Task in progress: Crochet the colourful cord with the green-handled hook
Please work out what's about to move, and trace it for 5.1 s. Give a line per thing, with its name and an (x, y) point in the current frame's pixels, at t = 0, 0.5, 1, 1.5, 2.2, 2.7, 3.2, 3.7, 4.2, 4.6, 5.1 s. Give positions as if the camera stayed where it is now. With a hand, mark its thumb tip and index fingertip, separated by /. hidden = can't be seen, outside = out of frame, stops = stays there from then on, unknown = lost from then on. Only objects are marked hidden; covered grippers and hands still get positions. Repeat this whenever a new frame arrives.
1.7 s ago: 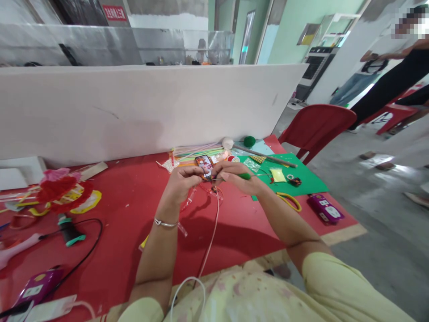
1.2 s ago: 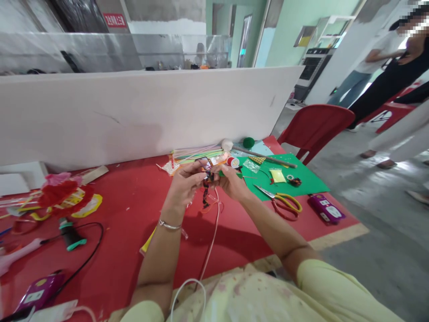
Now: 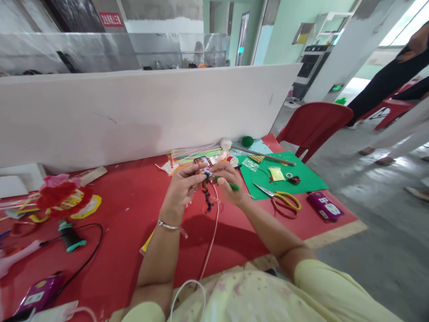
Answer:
green-handled crochet hook: (231, 185) (234, 189) (240, 177) (232, 197) (244, 195) (245, 190) (242, 195) (237, 196) (233, 191) (231, 192) (234, 188)
colourful crocheted cord: (207, 194) (204, 195) (212, 198) (212, 194) (201, 204) (206, 205) (207, 203) (206, 200) (212, 198) (211, 194) (218, 194)
left hand: (207, 177)/(207, 165) (204, 179)/(205, 170) (208, 182)/(211, 174) (214, 180)/(214, 168) (201, 187)/(208, 176) (205, 183)/(208, 171) (209, 181)/(209, 169) (208, 181)/(209, 170) (211, 174)/(206, 162) (212, 175)/(207, 163) (212, 177)/(211, 166)
right hand: (219, 180)/(211, 181) (219, 187)/(212, 182) (224, 173)/(218, 182) (224, 186)/(215, 183) (221, 192)/(215, 188) (222, 189)/(214, 184) (220, 188)/(215, 185) (222, 190)/(219, 186) (221, 178)/(212, 181) (221, 181)/(212, 180) (221, 190)/(215, 178)

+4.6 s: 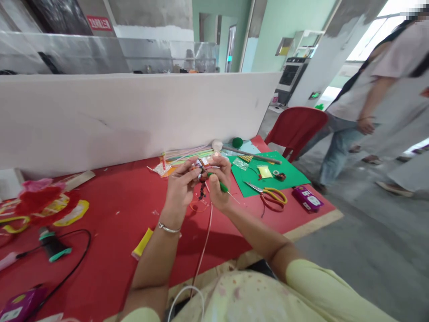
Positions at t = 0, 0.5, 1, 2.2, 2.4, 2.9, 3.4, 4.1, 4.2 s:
green-handled crochet hook: (221, 186) (224, 183) (220, 185) (241, 173) (235, 172) (229, 175) (220, 170) (226, 165) (229, 164)
colourful crocheted cord: (202, 189) (209, 188) (204, 191) (202, 193) (207, 191) (204, 190) (199, 192) (213, 191) (207, 186)
left hand: (203, 171)/(198, 160) (203, 172)/(202, 163) (202, 173)/(201, 163) (203, 178)/(204, 170) (205, 177)/(205, 169) (205, 176)/(203, 169) (203, 170)/(201, 171) (213, 166)/(206, 161) (212, 164)/(204, 155)
right hand: (212, 176)/(203, 176) (212, 185)/(206, 174) (205, 185)/(205, 174) (223, 178)/(215, 178) (219, 171)/(215, 182) (216, 170)/(209, 183) (205, 165)/(201, 173) (211, 160)/(208, 171) (213, 158)/(210, 166)

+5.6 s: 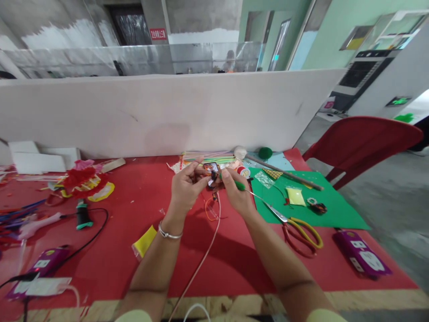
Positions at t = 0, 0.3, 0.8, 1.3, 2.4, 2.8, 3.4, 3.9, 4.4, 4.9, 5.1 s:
green-handled crochet hook: (237, 183) (238, 182) (237, 184) (237, 187) (231, 197) (233, 192) (237, 180) (236, 183) (239, 184) (245, 182) (245, 183)
colourful crocheted cord: (214, 188) (215, 191) (214, 191) (214, 188) (212, 185) (217, 194) (209, 195) (212, 195) stops
left hand: (212, 177)/(207, 163) (211, 176)/(206, 160) (211, 174)/(206, 160) (215, 178)/(212, 163) (210, 182)/(210, 167) (204, 183)/(207, 173) (214, 180)/(214, 168) (216, 177)/(211, 163) (214, 178)/(213, 166) (214, 182)/(217, 167) (216, 181)/(218, 167)
right hand: (224, 170)/(218, 185) (226, 169)/(218, 184) (225, 170)/(217, 183) (230, 177)/(217, 185) (216, 187)/(210, 185) (217, 188)/(209, 189) (227, 169)/(217, 179) (224, 171)/(214, 180) (232, 178)/(216, 183) (235, 178)/(222, 184) (235, 177)/(221, 184)

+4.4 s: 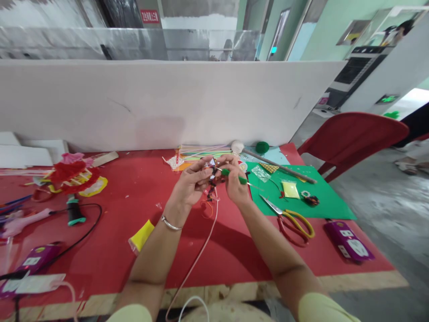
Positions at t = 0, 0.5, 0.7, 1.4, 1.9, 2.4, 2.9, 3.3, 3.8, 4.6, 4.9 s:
green-handled crochet hook: (238, 178) (245, 175) (245, 176) (243, 178) (248, 180) (244, 179) (241, 178) (243, 177) (242, 180) (248, 179) (237, 177)
colourful crocheted cord: (210, 189) (213, 191) (212, 191) (211, 193) (205, 195) (219, 193) (213, 189) (215, 195) (203, 193) (203, 195) (210, 189)

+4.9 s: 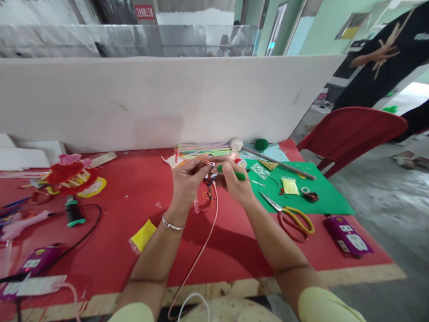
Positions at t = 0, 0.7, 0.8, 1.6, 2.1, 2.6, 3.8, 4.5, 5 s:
green-handled crochet hook: (236, 174) (234, 177) (234, 177) (239, 176) (246, 173) (229, 182) (234, 177) (236, 179) (237, 183)
colourful crocheted cord: (209, 188) (214, 184) (214, 183) (220, 192) (222, 196) (211, 172) (209, 186) (206, 187) (201, 193)
left hand: (214, 167)/(208, 156) (212, 167)/(207, 157) (213, 168)/(207, 155) (213, 180)/(218, 169) (213, 181)/(217, 172) (210, 167)/(210, 158) (212, 169)/(210, 159) (208, 170)/(210, 159) (203, 171)/(207, 161)
right hand: (223, 163)/(210, 171) (222, 166)/(215, 177) (222, 164)/(216, 174) (226, 166)/(222, 179) (228, 171)/(221, 183) (215, 175)/(211, 172) (220, 168)/(214, 178) (229, 178)/(215, 177) (220, 182)/(213, 175)

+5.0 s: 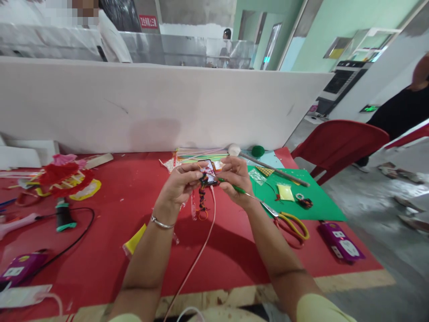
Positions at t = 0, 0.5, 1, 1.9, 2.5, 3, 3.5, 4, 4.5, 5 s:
green-handled crochet hook: (237, 188) (242, 187) (234, 183) (246, 182) (238, 180) (237, 170) (245, 172) (246, 176) (229, 190) (229, 191)
colourful crocheted cord: (202, 197) (197, 197) (212, 190) (201, 197) (213, 188) (219, 197) (216, 195) (216, 197) (215, 183) (210, 197)
left hand: (204, 175)/(208, 165) (202, 179)/(207, 170) (211, 171)/(206, 157) (202, 181)/(208, 170) (212, 172)/(206, 155) (219, 180)/(218, 163) (221, 184)/(222, 169) (213, 181)/(215, 165) (214, 178)/(213, 163) (206, 178)/(212, 165)
right hand: (221, 187)/(213, 179) (224, 182)/(216, 186) (221, 171)/(213, 176) (229, 180)/(222, 185) (224, 169)/(216, 178) (235, 158)/(218, 168) (230, 167)/(221, 164) (230, 168)/(228, 182) (212, 195)/(216, 180) (213, 181)/(213, 184)

